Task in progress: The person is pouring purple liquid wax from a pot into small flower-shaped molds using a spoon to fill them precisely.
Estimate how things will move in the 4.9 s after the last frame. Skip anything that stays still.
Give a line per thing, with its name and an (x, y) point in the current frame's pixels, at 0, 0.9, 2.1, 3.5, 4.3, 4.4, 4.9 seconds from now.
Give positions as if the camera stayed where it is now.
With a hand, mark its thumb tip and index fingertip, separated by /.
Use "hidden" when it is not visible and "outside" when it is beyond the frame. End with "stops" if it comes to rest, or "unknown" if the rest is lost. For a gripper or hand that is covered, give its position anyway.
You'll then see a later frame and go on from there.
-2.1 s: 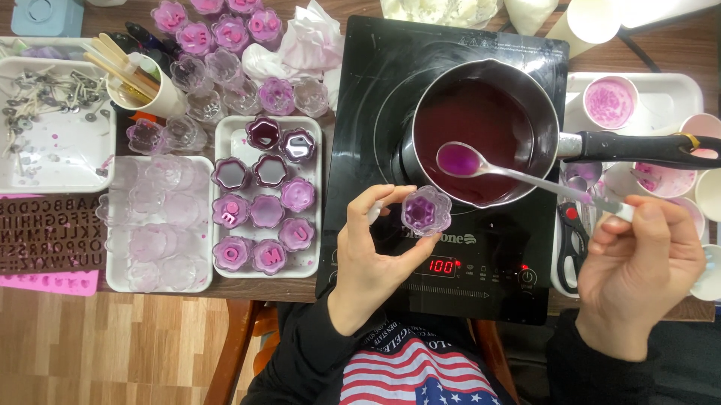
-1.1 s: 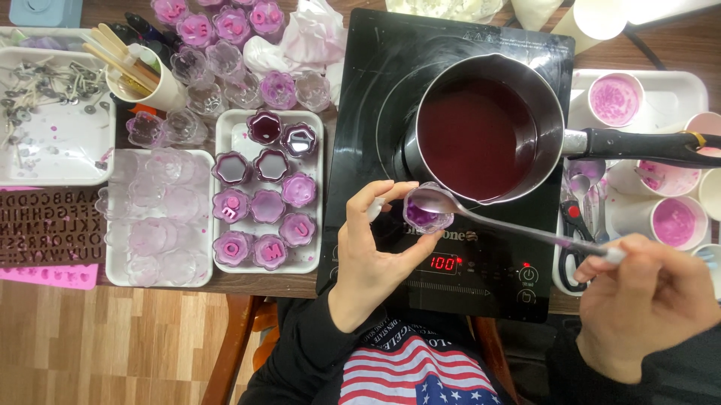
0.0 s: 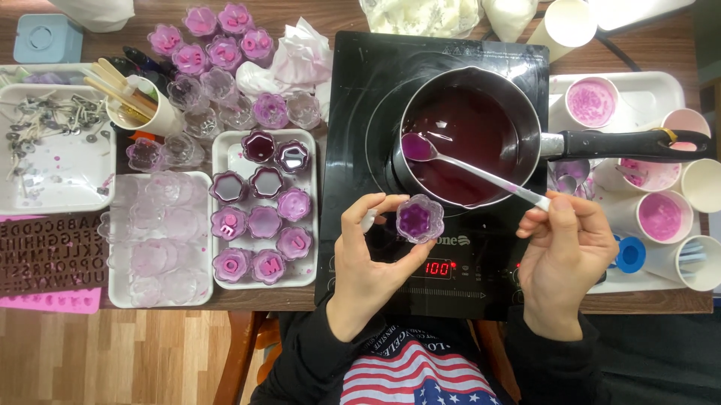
long metal spoon: (479, 172) (515, 204) (519, 211) (506, 179) (504, 234) (502, 239) (519, 200)
right hand: (563, 200)/(552, 201) (625, 230)/(612, 235) (636, 235)/(620, 244) (609, 202)/(599, 210) (612, 254)/(605, 257) (613, 269)/(611, 265) (640, 220)/(626, 229)

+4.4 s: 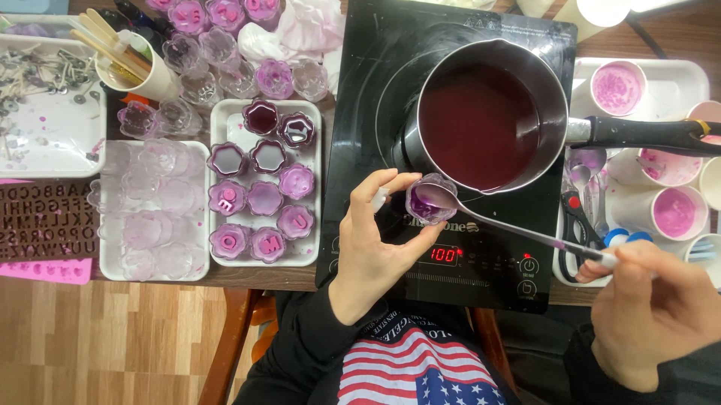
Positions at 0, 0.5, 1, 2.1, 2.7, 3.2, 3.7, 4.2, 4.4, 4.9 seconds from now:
long metal spoon: (514, 228) (534, 188) (524, 160) (523, 153) (522, 206) (506, 236) (508, 247) (504, 249) (505, 253) (516, 243)
right hand: (632, 264)/(629, 260) (664, 214)/(648, 223) (606, 174)/(599, 179) (629, 180)/(619, 190) (638, 211)/(624, 225) (612, 262)/(624, 259) (622, 298)/(624, 287) (606, 303)/(603, 285) (607, 301)/(609, 289) (631, 289)/(639, 284)

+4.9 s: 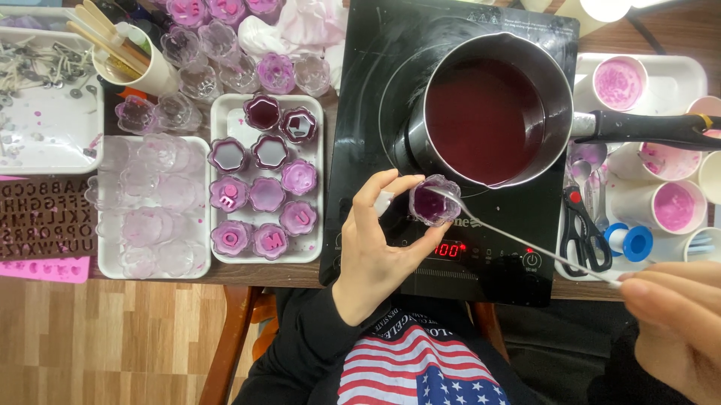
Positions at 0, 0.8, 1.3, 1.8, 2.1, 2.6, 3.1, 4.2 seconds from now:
long metal spoon: (518, 241) (553, 146) (514, 158) (503, 144) (520, 151) (520, 201) (516, 224) (503, 160)
right hand: (632, 286)/(641, 282) (674, 177)/(661, 178) (596, 171)/(589, 176) (597, 174)/(587, 177) (622, 186)/(612, 193) (629, 225)/(617, 230) (637, 256)/(634, 251) (584, 180)/(573, 183)

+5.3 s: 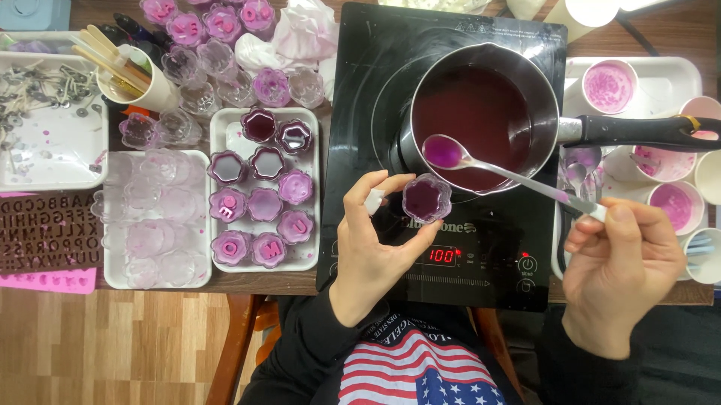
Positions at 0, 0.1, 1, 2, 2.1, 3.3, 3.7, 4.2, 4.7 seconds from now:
long metal spoon: (514, 177) (515, 183) (502, 235) (507, 167) (503, 163) (511, 207) (516, 222) (533, 177) (506, 161)
right hand: (619, 211)/(606, 219) (624, 212)/(607, 218) (612, 269)/(613, 264) (585, 182)/(579, 186) (585, 178)/(577, 182) (617, 226)/(607, 231) (632, 256)/(631, 255) (656, 210)/(639, 216) (582, 173)/(575, 178)

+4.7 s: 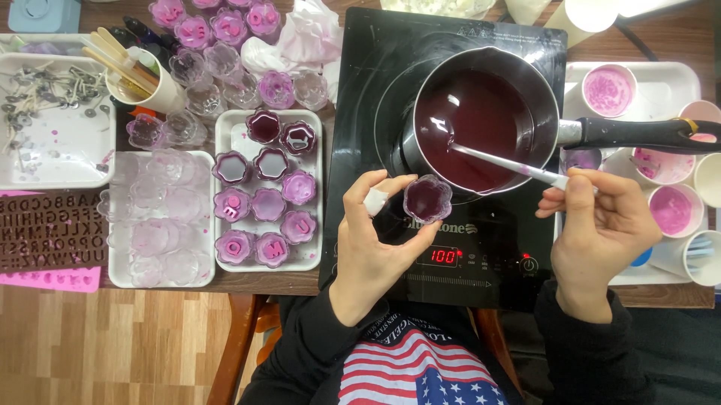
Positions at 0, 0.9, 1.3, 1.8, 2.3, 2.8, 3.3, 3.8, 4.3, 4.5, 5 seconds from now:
long metal spoon: (505, 163) (520, 166) (514, 207) (510, 227) (528, 186) (506, 164) (499, 153) (520, 162) (516, 207) (513, 216) (517, 219)
right hand: (580, 175)/(573, 180) (625, 193)/(614, 200) (624, 219)/(609, 222) (624, 263)/(627, 251) (650, 209)/(635, 218) (587, 180)/(581, 184) (591, 175)/(579, 180) (623, 189)/(613, 198) (623, 225)/(612, 232) (627, 231)/(616, 238) (637, 252)/(633, 254)

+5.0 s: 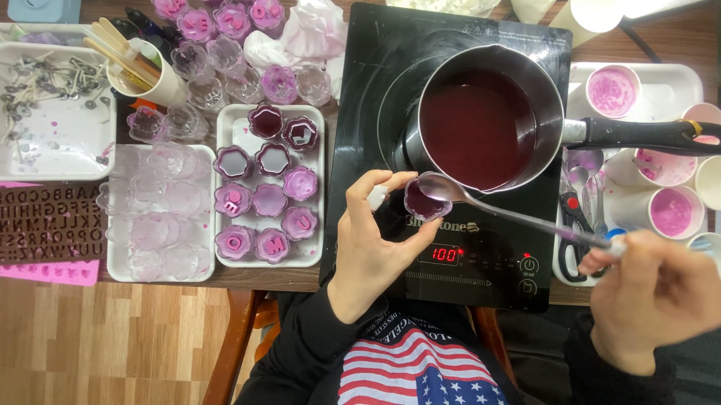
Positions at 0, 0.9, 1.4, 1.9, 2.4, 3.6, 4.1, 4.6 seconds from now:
long metal spoon: (518, 218) (506, 158) (516, 151) (522, 192) (514, 224) (506, 159) (514, 148) (530, 176)
right hand: (640, 253)/(635, 255) (590, 172)/(580, 178) (613, 181)/(605, 189) (635, 213)/(625, 220) (627, 257)/(622, 258) (590, 172)/(581, 178) (612, 173)/(601, 178) (648, 195)/(631, 204)

